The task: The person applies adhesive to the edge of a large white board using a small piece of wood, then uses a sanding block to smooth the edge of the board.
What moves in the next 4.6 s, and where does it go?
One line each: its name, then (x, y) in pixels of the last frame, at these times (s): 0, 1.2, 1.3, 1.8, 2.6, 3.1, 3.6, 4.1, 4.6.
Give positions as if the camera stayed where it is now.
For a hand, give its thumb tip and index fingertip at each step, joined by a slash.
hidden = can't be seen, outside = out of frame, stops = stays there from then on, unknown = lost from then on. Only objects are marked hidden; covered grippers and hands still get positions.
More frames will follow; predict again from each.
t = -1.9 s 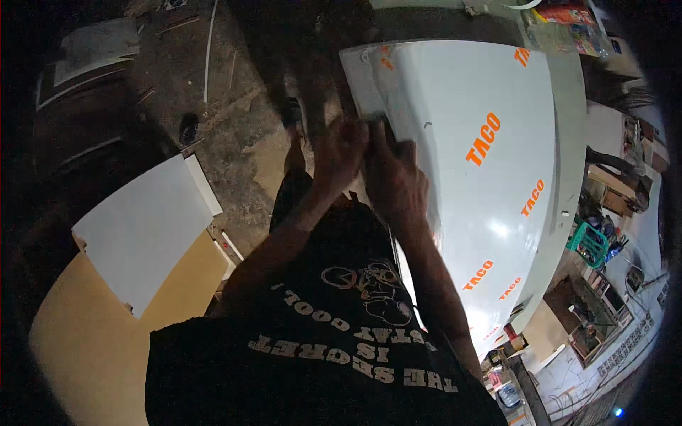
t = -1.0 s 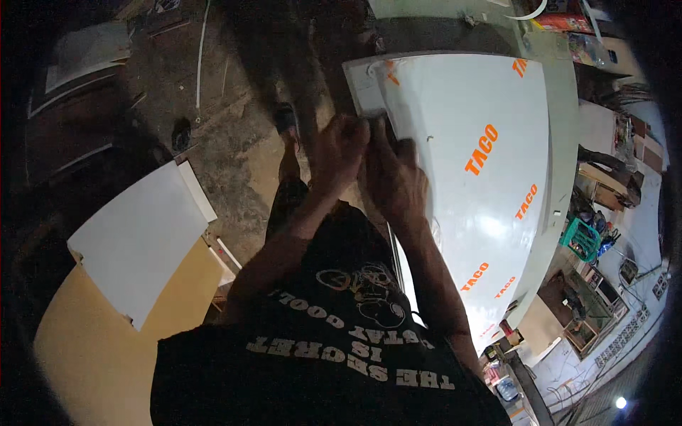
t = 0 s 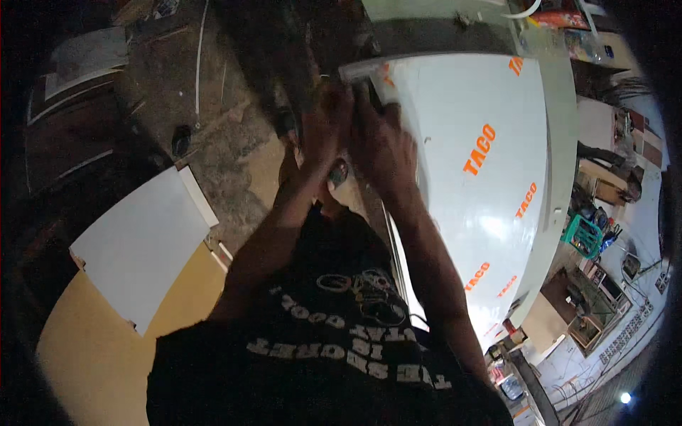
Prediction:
small dark flat sanding block: (363, 91) (415, 249) (430, 244) (398, 222) (385, 171) (386, 186) (380, 147) (380, 167) (377, 158)
left hand: (349, 92)/(340, 93) (390, 195)/(360, 154) (402, 243)/(381, 191) (328, 78)/(311, 66) (375, 186)/(376, 184) (371, 188)/(380, 183) (384, 189)/(380, 157) (372, 169)/(371, 159) (368, 167)/(367, 159)
right hand: (349, 129)/(362, 90) (409, 262)/(424, 239) (421, 257)/(443, 234) (391, 241)/(400, 214) (371, 215)/(388, 178) (376, 220)/(390, 184) (375, 188)/(384, 149) (372, 198)/(379, 157) (373, 191)/(380, 152)

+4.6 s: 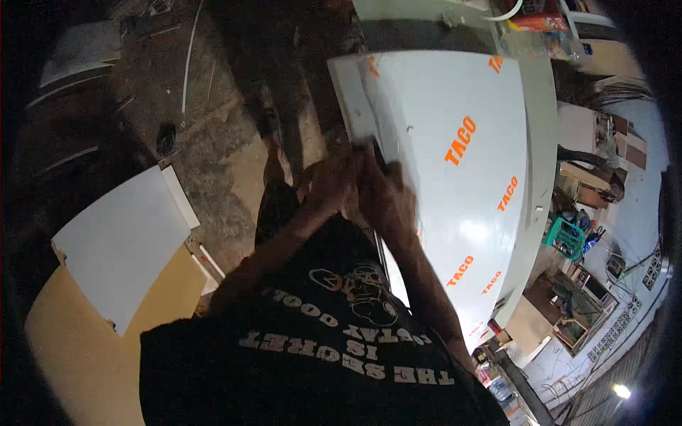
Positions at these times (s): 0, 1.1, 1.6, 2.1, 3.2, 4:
small dark flat sanding block: (365, 148) (443, 176) (442, 251) (424, 320) (393, 263) (392, 255)
left hand: (356, 157)/(354, 151) (345, 66)/(333, 65) (374, 266)/(370, 222) (369, 215)/(391, 184) (383, 267)/(385, 261) (383, 260)/(378, 256)
right hand: (360, 180)/(369, 141) (430, 190)/(448, 167) (429, 260)/(450, 245) (414, 321)/(430, 316) (383, 284)/(391, 268) (383, 278)/(391, 258)

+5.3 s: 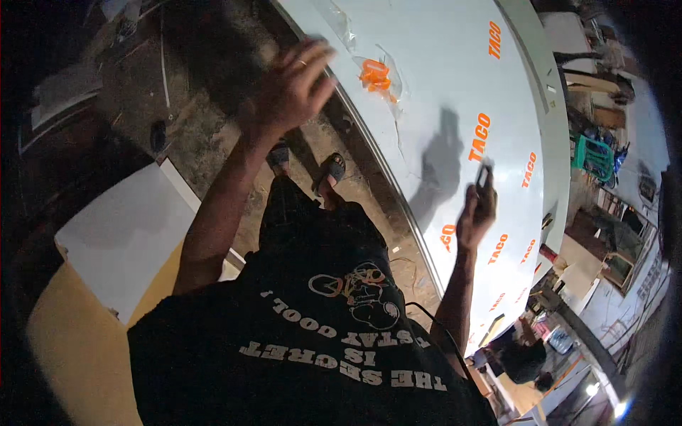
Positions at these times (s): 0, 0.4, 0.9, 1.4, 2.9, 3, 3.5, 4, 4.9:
small dark flat sanding block: (484, 176) (438, 293) (430, 302) (443, 288) (351, 344) (355, 348) (380, 356) (448, 357) (462, 339)
left hand: (333, 76)/(329, 48) (371, 199)/(402, 172) (399, 261)/(424, 249) (383, 215)/(393, 194) (438, 325)/(455, 328) (442, 327)/(459, 330) (437, 349)/(447, 348) (445, 346)/(444, 341) (460, 340)/(458, 338)
right hand: (472, 188)/(488, 169) (426, 295)/(442, 290) (420, 305)/(434, 297) (437, 300)/(447, 290) (349, 344)/(349, 342) (354, 349)/(353, 346) (379, 358)/(380, 355) (442, 363)/(449, 359) (461, 345)/(464, 342)

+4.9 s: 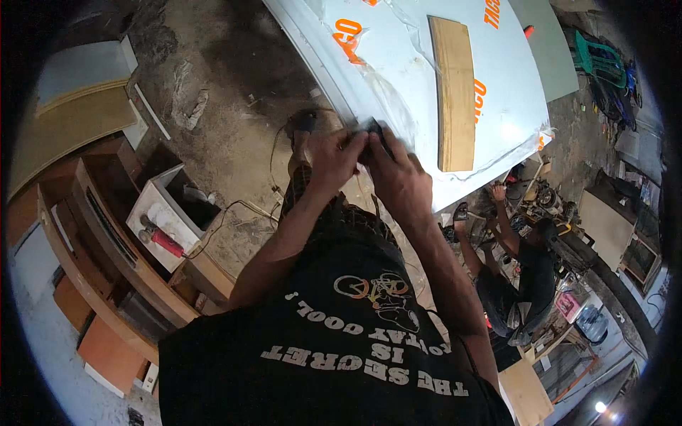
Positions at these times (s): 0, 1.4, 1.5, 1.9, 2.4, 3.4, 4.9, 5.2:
small dark flat sanding block: (369, 131) (355, 100) (353, 102) (357, 106) (340, 81) (309, 37) (463, 274) (479, 249)
left hand: (363, 132)/(363, 141) (353, 102)/(354, 112) (349, 105)/(346, 113) (354, 108)/(350, 116) (335, 84)/(338, 93) (304, 37)/(307, 51) (377, 164)/(377, 116) (394, 254)/(404, 237)
right hand: (377, 165)/(375, 135) (361, 135)/(359, 104) (362, 139)/(358, 108) (359, 137)/(360, 110) (348, 112)/(345, 82) (313, 60)/(312, 36) (460, 276)/(465, 269) (471, 263)/(479, 253)

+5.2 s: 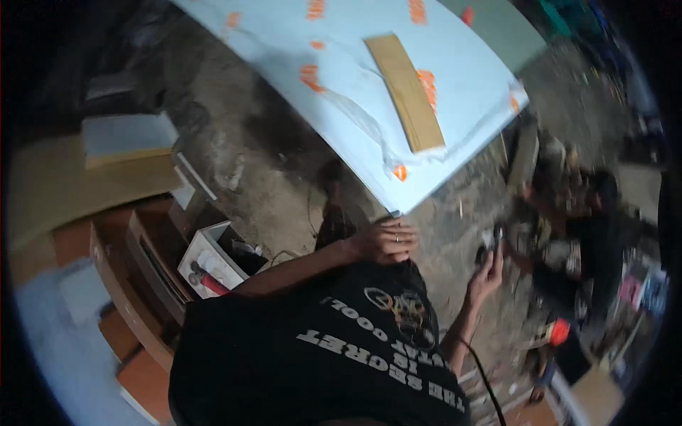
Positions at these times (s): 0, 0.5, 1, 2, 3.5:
small dark flat sanding block: (498, 237) (469, 236) (455, 257) (435, 239) (409, 212)
left hand: (404, 254)/(411, 236) (378, 182)/(359, 154) (390, 232)/(394, 206) (390, 218)/(389, 214) (403, 218)/(404, 226)
right hand: (492, 253)/(499, 242) (467, 249)/(472, 238) (453, 259)/(456, 253) (434, 257)/(439, 241) (420, 238)/(414, 221)

